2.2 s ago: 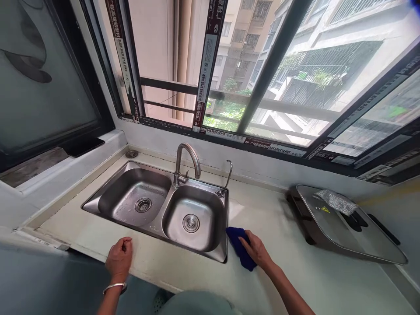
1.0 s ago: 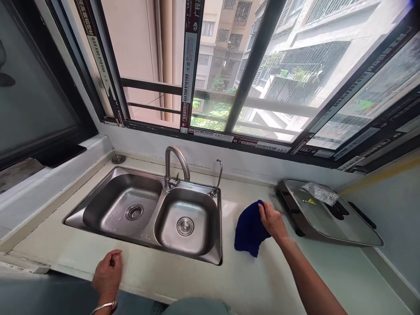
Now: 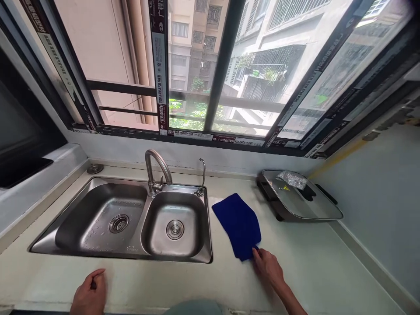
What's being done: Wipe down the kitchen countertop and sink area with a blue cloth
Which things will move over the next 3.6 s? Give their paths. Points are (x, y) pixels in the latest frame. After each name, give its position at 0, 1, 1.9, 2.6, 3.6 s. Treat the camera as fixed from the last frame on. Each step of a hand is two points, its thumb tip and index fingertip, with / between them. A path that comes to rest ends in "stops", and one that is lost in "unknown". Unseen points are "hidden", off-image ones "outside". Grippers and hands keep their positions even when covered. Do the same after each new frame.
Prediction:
blue cloth: (238, 225) (234, 221) (248, 233) (236, 223) (226, 244)
right hand: (252, 247)/(258, 256) (248, 230)/(253, 230) (266, 240)/(265, 237) (249, 210)/(250, 209) (221, 246)/(222, 228)

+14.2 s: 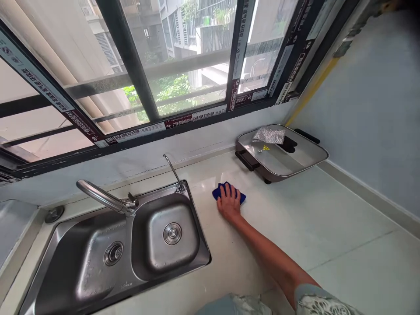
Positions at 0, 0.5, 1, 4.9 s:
blue cloth: (228, 194) (225, 260) (302, 298) (204, 210)
right hand: (220, 199)/(222, 187) (225, 269)/(215, 251) (293, 304)/(290, 283) (199, 220)/(195, 207)

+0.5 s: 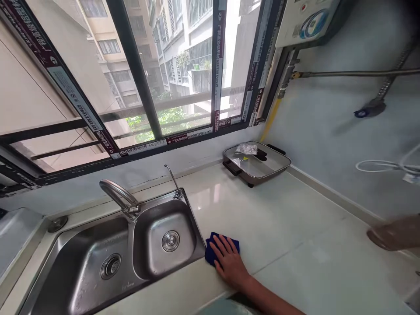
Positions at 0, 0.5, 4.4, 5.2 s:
blue cloth: (219, 249) (283, 273) (200, 210) (225, 281)
right hand: (219, 258)/(210, 242) (277, 282)/(272, 261) (196, 220)/(192, 209) (230, 297)/(212, 282)

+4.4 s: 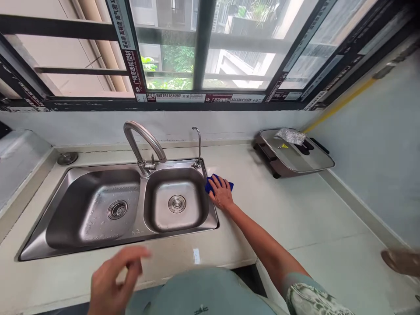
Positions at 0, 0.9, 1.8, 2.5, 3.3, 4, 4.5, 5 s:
blue cloth: (218, 185) (234, 254) (210, 179) (212, 183) (204, 251) (119, 269) (113, 278) (108, 289)
left hand: (132, 261)/(136, 252) (96, 270)/(100, 261) (98, 268)/(98, 263) (99, 269)/(102, 263) (105, 269)/(110, 262) (86, 288)/(95, 276) (142, 262)/(134, 244) (133, 286)/(134, 260)
right hand: (212, 192)/(210, 181) (235, 267)/(222, 251) (208, 186)/(203, 177) (208, 190)/(205, 179) (207, 263)/(194, 251) (111, 306)/(95, 289) (219, 224)/(214, 215) (216, 198)/(218, 187)

